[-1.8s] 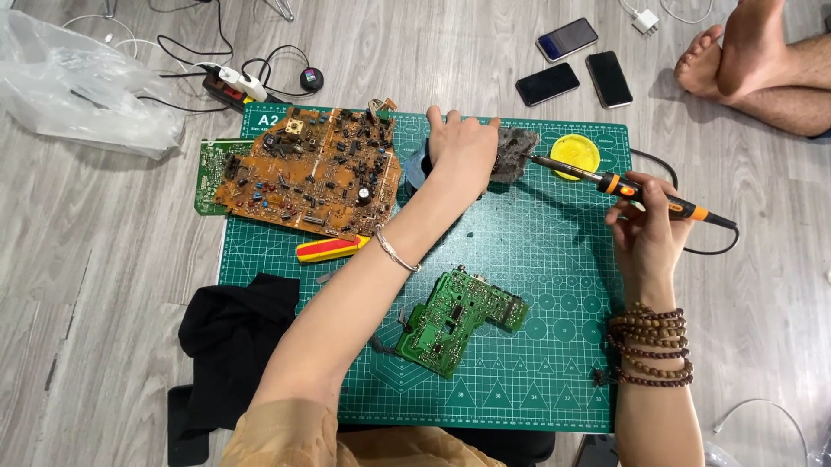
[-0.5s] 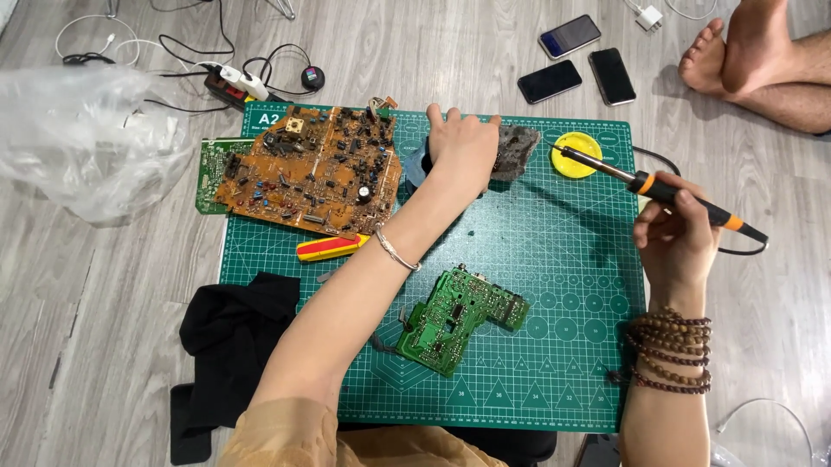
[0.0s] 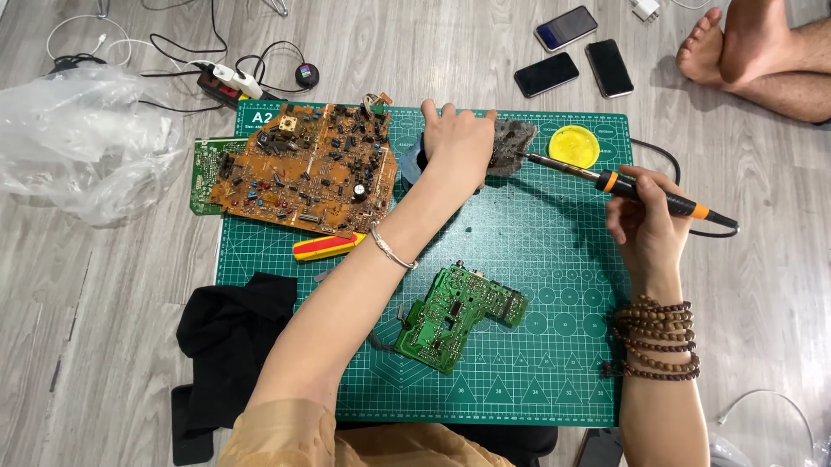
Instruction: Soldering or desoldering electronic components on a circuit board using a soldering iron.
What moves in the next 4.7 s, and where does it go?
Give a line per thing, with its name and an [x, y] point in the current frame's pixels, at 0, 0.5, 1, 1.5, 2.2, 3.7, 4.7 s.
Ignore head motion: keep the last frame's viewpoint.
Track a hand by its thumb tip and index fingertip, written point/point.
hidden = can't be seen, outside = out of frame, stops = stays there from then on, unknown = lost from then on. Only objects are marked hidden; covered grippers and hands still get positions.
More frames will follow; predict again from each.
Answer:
black and orange soldering iron: [623, 185] [618, 185] [623, 189] [636, 187] [616, 184] [638, 232] hidden
small green L-shaped circuit board: [456, 311] [456, 311] [456, 311] [456, 311] [456, 311] [440, 334] [435, 329]
left hand: [476, 178]/[484, 116] [477, 180]/[483, 120] [474, 180]/[483, 120] [473, 180]/[483, 120] [475, 177]/[486, 117] [456, 306]/[462, 301] [452, 298]/[460, 292]
right hand: [645, 176]/[627, 170] [637, 178]/[620, 171] [640, 183]/[623, 175] [657, 180]/[638, 173] [634, 177]/[627, 182] [662, 234]/[633, 236] [641, 236]/[613, 239]

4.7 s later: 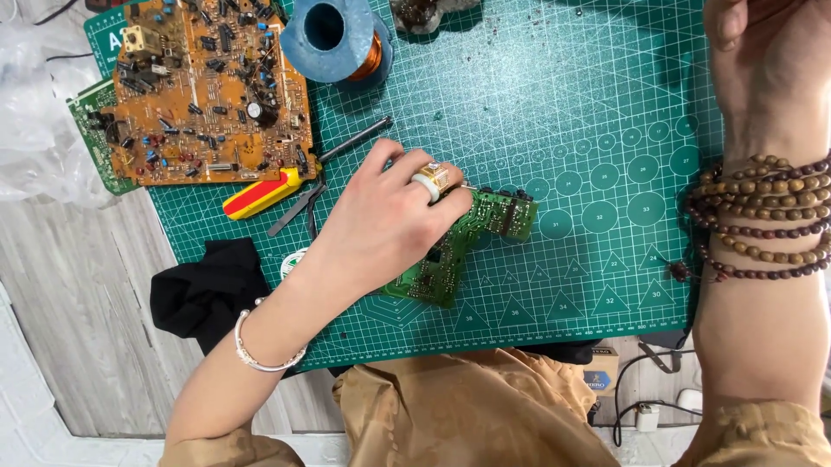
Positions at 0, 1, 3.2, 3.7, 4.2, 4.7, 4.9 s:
small green L-shaped circuit board: [452, 236] [453, 236] [465, 240] [467, 240] [470, 238] [466, 228] [463, 228]
left hand: [449, 204]/[457, 192] [450, 200]/[456, 189] [472, 269]/[480, 235] [472, 269]/[482, 238] [451, 260]/[456, 251] [468, 236]/[477, 222] [477, 226]/[478, 221]

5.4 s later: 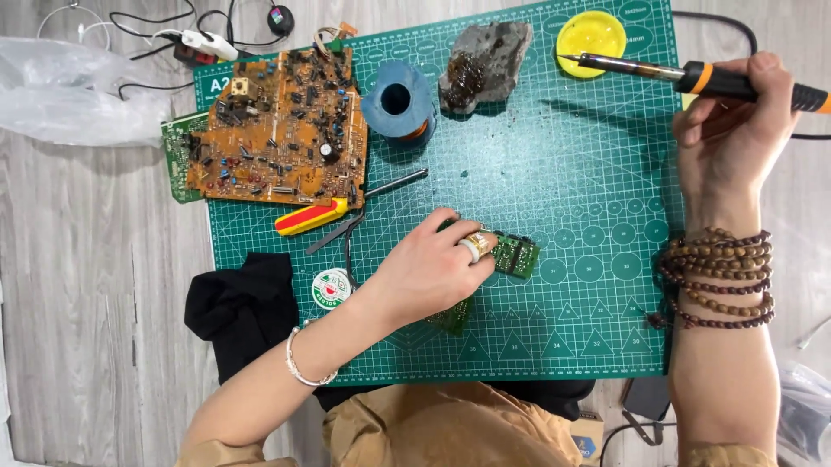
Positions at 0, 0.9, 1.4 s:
left hand: [477, 264]/[473, 260] [471, 259]/[467, 263] [467, 261]/[461, 274]

